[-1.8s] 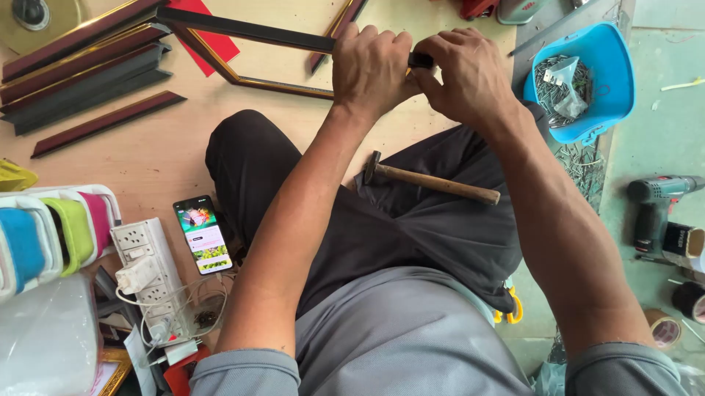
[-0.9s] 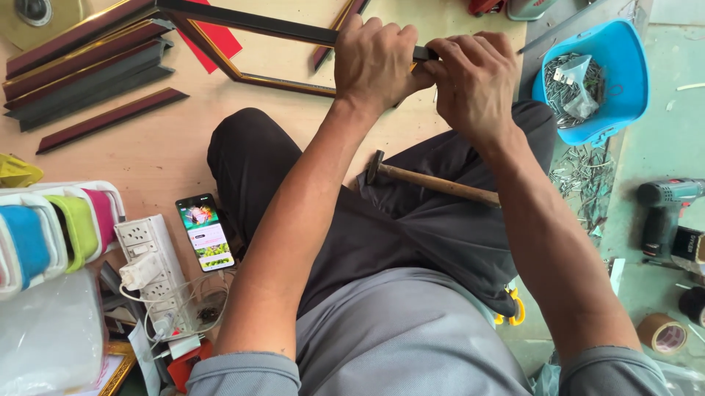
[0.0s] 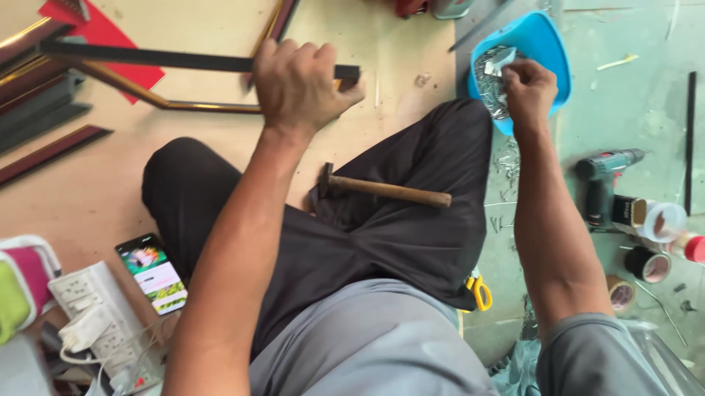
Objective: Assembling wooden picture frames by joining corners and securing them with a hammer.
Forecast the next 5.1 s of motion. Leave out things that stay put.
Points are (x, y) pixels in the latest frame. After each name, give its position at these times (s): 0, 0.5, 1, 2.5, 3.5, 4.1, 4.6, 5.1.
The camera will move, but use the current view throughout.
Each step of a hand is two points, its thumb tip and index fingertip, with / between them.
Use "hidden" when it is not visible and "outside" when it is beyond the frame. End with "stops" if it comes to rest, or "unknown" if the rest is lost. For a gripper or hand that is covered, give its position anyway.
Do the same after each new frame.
dark wooden picture frame with gold trim: (209, 73) (209, 68) (208, 67) (233, 68) (199, 61) (258, 72) (256, 62) (230, 72)
left hand: (362, 73)/(324, 73) (353, 70)/(322, 75) (353, 70)/(322, 76) (341, 71)/(313, 79) (358, 64)/(321, 71) (388, 79)/(347, 67) (388, 72)/(346, 57) (359, 68)/(330, 73)
right hand: (507, 70)/(505, 66) (501, 97)/(500, 94) (541, 85)/(549, 66) (545, 142)/(548, 141) (513, 91)/(516, 83) unknown

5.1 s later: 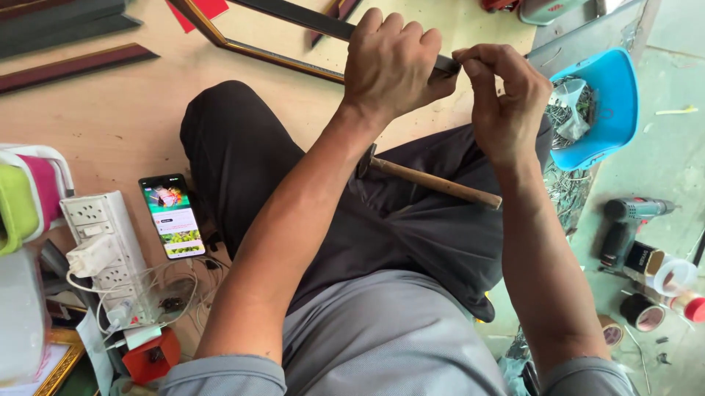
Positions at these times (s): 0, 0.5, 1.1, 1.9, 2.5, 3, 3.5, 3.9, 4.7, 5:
dark wooden picture frame with gold trim: (314, 33) (324, 37) (316, 28) (303, 27) (309, 32) (314, 26) (306, 19) (296, 44) (313, 18) (309, 21)
hammer with wooden handle: (430, 180) (430, 180) (430, 180) (430, 180) (551, 118) (575, 103) (599, 86) (497, 100) (421, 180) (421, 180)
left hand: (447, 62)/(417, 59) (452, 64)/(417, 53) (461, 75)/(416, 54) (458, 62)/(414, 52) (459, 64)/(417, 56) (453, 56)/(418, 40) (454, 69)/(413, 52) (445, 70)/(410, 51) (430, 59)/(436, 41) (422, 57)/(434, 48)
right hand: (474, 57)/(471, 54) (465, 58)/(460, 55) (453, 75)/(486, 13) (418, 174)/(427, 153) (583, 166)/(607, 131) (535, 161)/(532, 132) (554, 152)/(552, 117) (520, 148)/(527, 108) (575, 99)/(569, 95) (537, 113)/(535, 114)

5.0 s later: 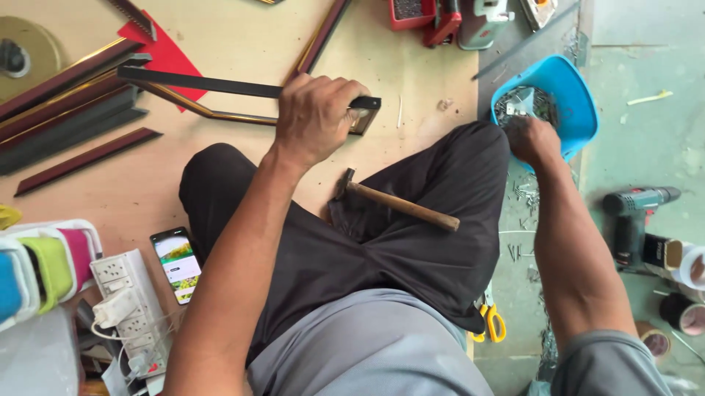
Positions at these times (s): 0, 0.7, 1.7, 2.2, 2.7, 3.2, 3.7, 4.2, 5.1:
dark wooden picture frame with gold trim: (251, 97) (243, 108) (246, 108) (242, 110) (250, 107) (253, 115) (250, 105) (253, 104) (235, 91)
hammer with wooden handle: (398, 204) (398, 204) (398, 204) (398, 204) (398, 204) (487, 134) (423, 131) (405, 139) (419, 185)
left hand: (356, 106)/(361, 97) (345, 114)/(360, 105) (364, 118)/(353, 109) (372, 128)/(347, 108) (385, 134)/(345, 108) (389, 122)/(341, 118) (388, 110)/(345, 109) (390, 113)/(347, 100) (352, 49)/(320, 57)
right hand: (509, 127)/(509, 128) (515, 118)/(523, 110) (385, 109)/(383, 108) (372, 109)/(373, 109) (406, 174)/(408, 167) (493, 188)/(491, 172) (472, 171)/(462, 146) (472, 184)/(457, 153) (436, 205)/(431, 180)

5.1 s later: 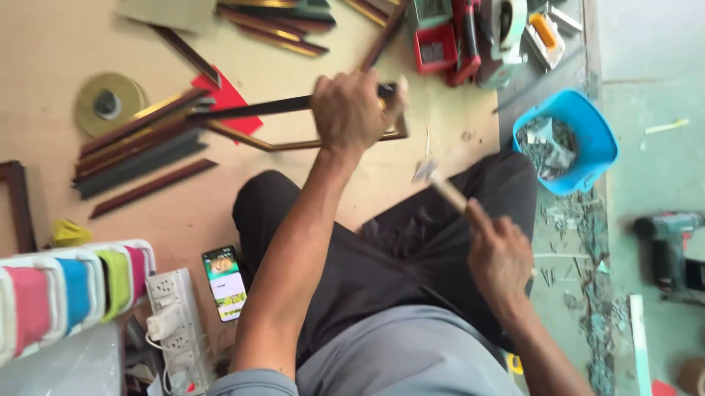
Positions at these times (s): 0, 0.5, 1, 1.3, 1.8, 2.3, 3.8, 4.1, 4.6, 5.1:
dark wooden picture frame with gold trim: (300, 116) (362, 76) (352, 109) (338, 95) (338, 129) (331, 87) (360, 99) (350, 109) (337, 117) (325, 117)
hammer with wooden handle: (460, 204) (435, 228) (467, 213) (447, 226) (438, 229) stops
left hand: (404, 80)/(373, 87) (231, 26)/(264, 49) (278, 57)/(284, 39) (453, 57)/(414, 35) (212, 84)/(241, 101) (193, 96)/(214, 98) (439, 123)/(446, 96) (432, 124)/(432, 99) (445, 136)/(398, 102) (436, 124)/(393, 113)
right hand: (477, 224)/(472, 200) (442, 240)/(432, 218) (473, 229)/(469, 210) (452, 238)/(444, 216) (434, 242)/(437, 225) (437, 244)/(441, 226) (550, 124)/(549, 121) (534, 155)/(539, 153) (541, 156)/(541, 152) (575, 140)/(573, 132)

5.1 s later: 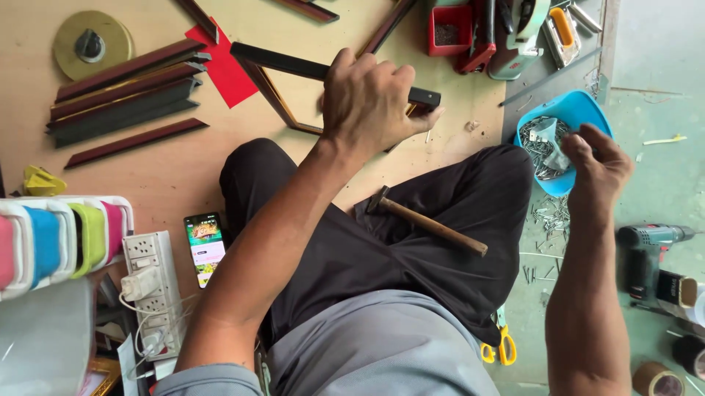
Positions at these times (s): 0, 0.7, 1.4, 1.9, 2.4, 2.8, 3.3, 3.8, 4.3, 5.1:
dark wooden picture frame with gold trim: (325, 93) (299, 81) (281, 87) (300, 85) (309, 85) (312, 88) (310, 86) (306, 81) (312, 83) (474, 31)
hammer with wooden handle: (430, 224) (430, 224) (430, 224) (430, 224) (467, 177) (557, 123) (501, 124) (544, 124) (491, 121) (432, 178)
left hand: (440, 111)/(397, 96) (447, 106)/(391, 103) (411, 89)/(402, 101) (440, 106)/(391, 99) (438, 109)/(391, 95) (440, 97)/(389, 99) (447, 105)/(392, 94) (446, 107)/(398, 82) (443, 106)/(389, 99) (300, 77)/(325, 81)
right hand: (573, 140)/(572, 132) (450, 89)/(448, 90) (436, 91)/(437, 95) (455, 126)/(470, 97) (478, 194)/(474, 185) (566, 177)/(560, 134) (527, 181)/(522, 137) (515, 197)/(507, 154) (527, 171)/(511, 136) (408, 181)/(428, 138)

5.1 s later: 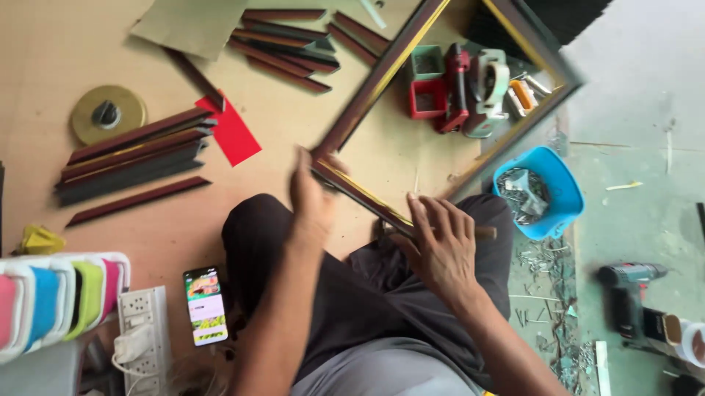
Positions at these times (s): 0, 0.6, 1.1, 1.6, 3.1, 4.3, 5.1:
dark wooden picture frame with gold trim: (446, 110) outside outside hidden outside outside hidden
L-shaped maroon frame half: (372, 38) (372, 38) (372, 38) (372, 38) (358, 65) (426, 286) (210, 193)
L-shaped maroon frame half: (355, 47) (355, 47) (355, 47) (355, 47) (344, 64) (414, 270) (387, 216)
left hand: (297, 145)/(319, 147) (353, 193)/(357, 196) (340, 200)/(345, 205) (343, 185)/(339, 181) (346, 136)/(332, 136) (261, 238)/(266, 215) (380, 178)/(382, 147)
right hand: (401, 231)/(417, 193) (546, 104)/(545, 92) outside (559, 56)/(557, 43) (408, 241)/(408, 230) (450, 214)/(447, 206) (416, 199)/(416, 191)

